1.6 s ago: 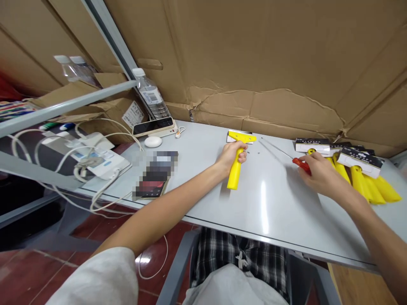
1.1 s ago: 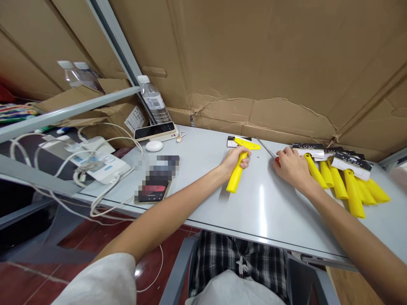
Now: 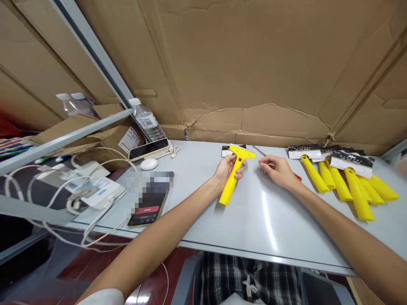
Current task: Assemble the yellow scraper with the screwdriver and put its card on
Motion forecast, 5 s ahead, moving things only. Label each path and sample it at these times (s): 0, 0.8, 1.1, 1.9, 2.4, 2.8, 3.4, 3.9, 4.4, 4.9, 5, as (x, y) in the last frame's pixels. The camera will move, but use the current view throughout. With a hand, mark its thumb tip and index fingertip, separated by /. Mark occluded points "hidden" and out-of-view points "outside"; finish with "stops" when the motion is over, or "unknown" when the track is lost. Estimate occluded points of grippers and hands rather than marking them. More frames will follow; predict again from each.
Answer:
yellow scraper: (234, 173) (237, 177) (238, 178) (239, 182) (239, 183) (239, 183) (237, 180) (238, 180) (237, 180) (235, 171) (234, 171)
left hand: (238, 156)/(241, 156) (250, 163)/(247, 162) (252, 165)/(249, 164) (251, 168)/(251, 167) (254, 169)/(252, 168) (253, 169)/(251, 167) (252, 166)/(250, 164) (254, 167)/(250, 165) (254, 170)/(250, 169) (246, 154)/(242, 163) (247, 153)/(241, 163)
right hand: (260, 163)/(259, 164) (258, 165)/(260, 162) (257, 166)/(259, 163) (257, 166)/(254, 165) (255, 166)/(253, 166) (255, 166)/(254, 167) (258, 166)/(254, 164) (258, 164)/(256, 161) (256, 163)/(258, 164) (255, 176)/(246, 165) (255, 177)/(243, 164)

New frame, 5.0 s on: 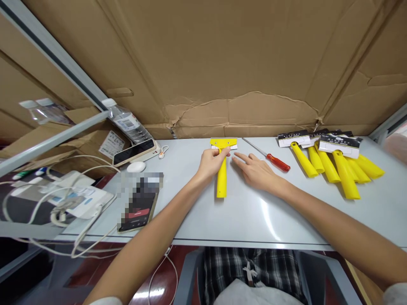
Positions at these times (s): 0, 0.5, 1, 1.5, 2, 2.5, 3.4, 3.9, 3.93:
yellow scraper: (222, 166) (223, 170) (221, 170) (225, 171) (238, 160) (225, 164) (232, 173) stops
left hand: (233, 146)/(229, 157) (241, 156)/(223, 162) (235, 159)/(231, 150) (239, 162)/(245, 157) (235, 166)/(246, 161) (239, 153)/(230, 145) (244, 158)/(237, 153) (248, 163)/(242, 157) (248, 163)/(242, 157)
right hand: (245, 169)/(233, 158) (247, 166)/(238, 162) (245, 164)/(242, 166) (249, 159)/(246, 159) (253, 164)/(250, 162) (248, 160)/(246, 160) (248, 151)/(248, 151) (246, 154)/(245, 153) (246, 155)/(245, 153)

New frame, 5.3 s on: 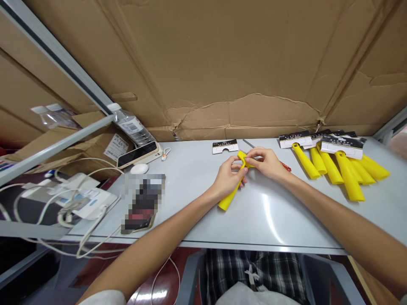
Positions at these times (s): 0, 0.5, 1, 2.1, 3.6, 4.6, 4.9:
red-handled screwdriver: (271, 158) (271, 158) (271, 158) (271, 158) (269, 157) (284, 138) (282, 147)
left hand: (251, 168)/(246, 161) (252, 169)/(247, 161) (253, 169)/(249, 163) (254, 170)/(250, 163) (238, 159)/(233, 154) stops
right hand: (245, 159)/(245, 160) (245, 158)/(246, 161) (244, 159)/(246, 163) (245, 160)/(251, 159) (268, 163)/(269, 153) (290, 142)/(299, 135) (288, 149)/(296, 140)

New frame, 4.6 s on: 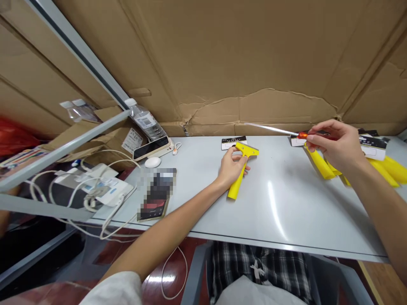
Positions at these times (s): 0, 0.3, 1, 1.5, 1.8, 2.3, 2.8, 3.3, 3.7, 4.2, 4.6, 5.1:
red-handled screwdriver: (298, 135) (295, 144) (297, 146) (296, 146) (296, 146) (296, 147) (297, 146) (297, 146) (298, 146) (297, 146) (295, 146) (292, 145)
right hand: (304, 139)/(313, 132) (302, 146)/(309, 137) (302, 148)/(308, 137) (301, 149)/(306, 138) (303, 148)/(307, 138) (302, 148)/(307, 138) (303, 148)/(308, 138) (303, 149)/(309, 138) (303, 148)/(310, 138) (303, 148)/(309, 139) (302, 147)/(309, 140) (302, 150)/(311, 131)

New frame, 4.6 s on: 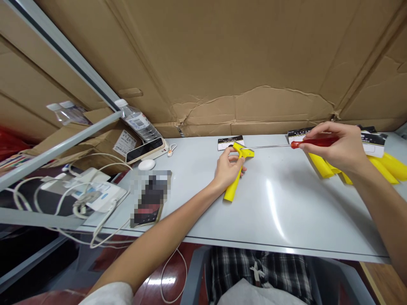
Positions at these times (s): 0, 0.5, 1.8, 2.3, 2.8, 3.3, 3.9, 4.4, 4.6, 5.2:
right hand: (300, 146)/(307, 138) (301, 149)/(310, 130) (306, 131)/(316, 127) (307, 131)/(317, 128) (304, 138)/(315, 127) (304, 146)/(307, 130) (309, 137)/(317, 132) (309, 137)/(317, 132) (309, 134)/(319, 130) (305, 147)/(308, 134)

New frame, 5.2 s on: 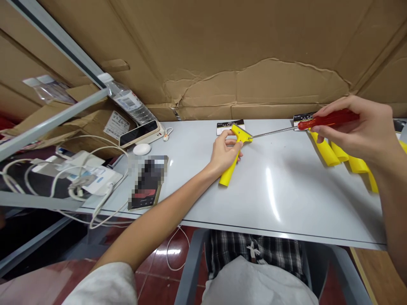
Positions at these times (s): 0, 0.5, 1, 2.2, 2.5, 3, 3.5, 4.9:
right hand: (315, 131)/(319, 117) (319, 128)/(328, 109) (309, 131)/(319, 116) (308, 135)/(321, 104) (310, 126)/(320, 111) (313, 123)/(324, 110) (312, 124)/(326, 110) (305, 129)/(326, 112)

